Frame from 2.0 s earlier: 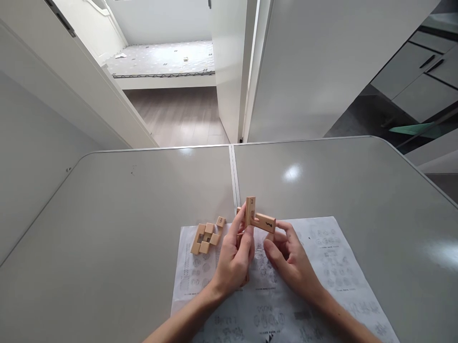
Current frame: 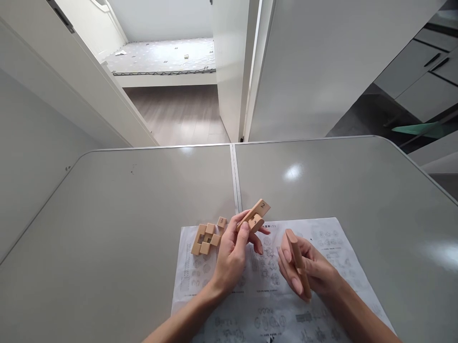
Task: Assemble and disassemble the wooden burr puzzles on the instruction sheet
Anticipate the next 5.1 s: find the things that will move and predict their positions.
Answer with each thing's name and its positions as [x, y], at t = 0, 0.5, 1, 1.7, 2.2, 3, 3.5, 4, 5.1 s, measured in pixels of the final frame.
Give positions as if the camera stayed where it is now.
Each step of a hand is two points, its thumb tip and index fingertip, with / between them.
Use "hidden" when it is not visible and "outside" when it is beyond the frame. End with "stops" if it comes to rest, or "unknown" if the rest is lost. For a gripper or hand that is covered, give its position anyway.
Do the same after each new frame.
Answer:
crossed pair of flat wooden slats: [255, 216] [258, 220] [263, 227] [265, 226] [267, 229] [268, 231] [270, 234] [272, 236] [274, 238]
flat slotted wooden slat: [298, 264] [301, 256] [291, 246] [295, 234] [288, 224] [284, 222] [286, 221] stops
left hand: [249, 221]/[255, 214] [249, 221]/[257, 219] [255, 225]/[264, 224] [257, 228]/[264, 224] [259, 229]/[266, 226] [259, 231]/[267, 226] [260, 232]/[268, 227] [263, 237]/[271, 228] [264, 239]/[274, 230]
right hand: [300, 259]/[290, 261] [299, 248]/[298, 260] [291, 243]/[285, 241] [299, 224]/[292, 231] [292, 223]/[290, 238] [291, 219]/[282, 221] [291, 218]/[286, 233] [292, 216]/[293, 246] [292, 217]/[292, 240]

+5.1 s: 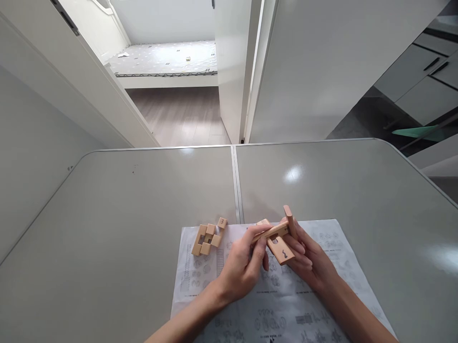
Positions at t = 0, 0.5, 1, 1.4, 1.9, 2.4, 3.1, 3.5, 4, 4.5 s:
crossed pair of flat wooden slats: [275, 239] [276, 241] [274, 240] [272, 238] [270, 241] [270, 245] [271, 250] [275, 251] [277, 253] [272, 246]
flat slotted wooden slat: [291, 222] [292, 224] [288, 226] [276, 224] [272, 228] [273, 232] [272, 238] [276, 238] [274, 239] [269, 232]
left hand: [265, 240]/[275, 232] [267, 242]/[276, 234] [264, 239]/[274, 234] [263, 236]/[272, 229] [260, 234]/[263, 218] [289, 279]/[264, 214] [297, 294]/[278, 232] [272, 256]/[275, 226] [266, 240]/[274, 233] [296, 287]/[275, 226]
right hand: [293, 218]/[293, 242] [292, 223]/[293, 241] [292, 221]/[279, 235] [281, 229]/[263, 219] [279, 235]/[258, 222] [279, 242]/[259, 226] [279, 246]/[258, 229] [284, 244]/[261, 230] [283, 245]/[261, 235] [281, 241]/[264, 221]

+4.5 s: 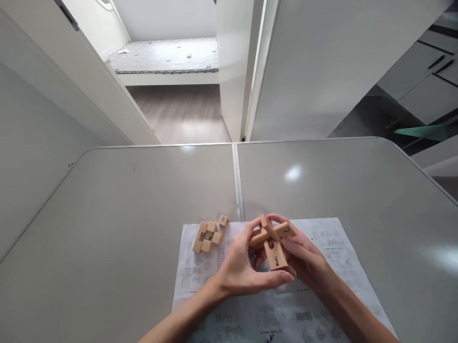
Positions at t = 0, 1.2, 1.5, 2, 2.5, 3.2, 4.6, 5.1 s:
crossed pair of flat wooden slats: [273, 243] [272, 244] [272, 243] [283, 228] [312, 210] [311, 210] [314, 213] [314, 213]
flat slotted wooden slat: [270, 230] [263, 237] [263, 236] [281, 230] [313, 203] [312, 204] [313, 210] [313, 210]
left hand: [297, 283]/[276, 224] [293, 285]/[270, 221] [292, 283]/[271, 221] [277, 255]/[266, 216] [284, 257]/[276, 231] [284, 257]/[280, 236] [281, 260]/[289, 255] [227, 229]/[236, 223]
right hand: [282, 238]/[265, 219] [279, 238]/[272, 246] [280, 241]/[266, 246] [291, 245]/[284, 260] [309, 214]/[305, 213] [311, 213]/[307, 210] [290, 219]/[287, 224] [290, 220]/[289, 224]

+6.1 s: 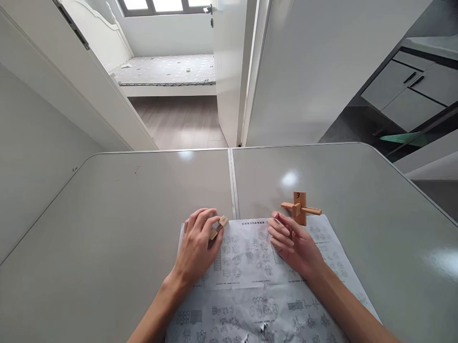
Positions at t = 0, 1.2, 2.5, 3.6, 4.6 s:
pale notched wooden block: [218, 227] [225, 230] [244, 244] stops
left hand: [219, 229]/[223, 223] [224, 231]/[227, 233] [242, 246]/[242, 251] [244, 248]/[243, 253] [246, 254]/[246, 254]
right hand: [279, 216]/[277, 219] [279, 215]/[278, 219] [256, 244]/[249, 240] [251, 251]/[246, 250] [252, 250]/[245, 247]

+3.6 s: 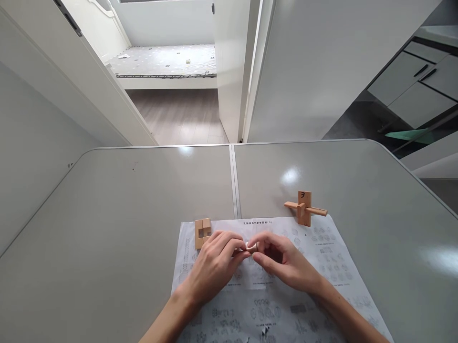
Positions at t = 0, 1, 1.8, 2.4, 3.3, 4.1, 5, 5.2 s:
notched wooden block: [207, 230] [207, 230] [207, 230] [205, 226] [208, 228] [208, 238] [215, 240] [225, 237]
left hand: [246, 249]/[244, 254] [248, 256]/[248, 256] [211, 221]/[210, 208] [209, 222]/[208, 214] [218, 224]/[212, 218] [219, 242]/[211, 224] [209, 224]/[227, 240] [219, 226]/[238, 244]
right hand: [253, 253]/[248, 251] [254, 252]/[247, 248] [258, 245]/[254, 245] [257, 245]/[252, 245] [257, 245]/[252, 246] [258, 245]/[253, 246] [259, 244]/[254, 245] [262, 239]/[258, 242]

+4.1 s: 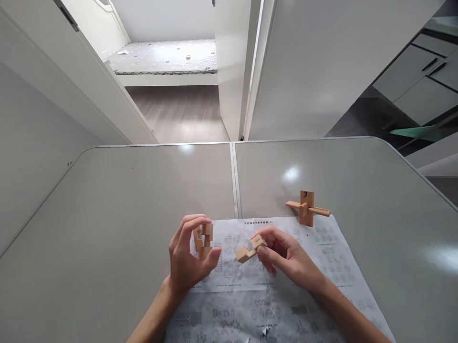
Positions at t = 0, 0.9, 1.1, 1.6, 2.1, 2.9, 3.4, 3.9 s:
pale notched wooden block: [251, 250] [252, 249] [256, 246] [263, 242] [258, 242] [250, 246] stops
notched wooden block: [207, 241] [214, 244] [225, 241] [240, 242] [249, 236] [250, 245] [251, 248] [251, 252]
left hand: [219, 243]/[211, 225] [208, 224]/[227, 241] [219, 227]/[238, 244] [235, 242]/[252, 237] [249, 254]/[246, 217] [261, 268]/[248, 227] [260, 266]/[248, 229] [247, 248]/[249, 238]
right hand: [259, 246]/[254, 247] [260, 245]/[255, 246] [263, 240]/[259, 243] [269, 232]/[263, 236] [266, 236]/[264, 242] [262, 251]/[268, 253] [262, 248]/[270, 254] [261, 251]/[270, 256]

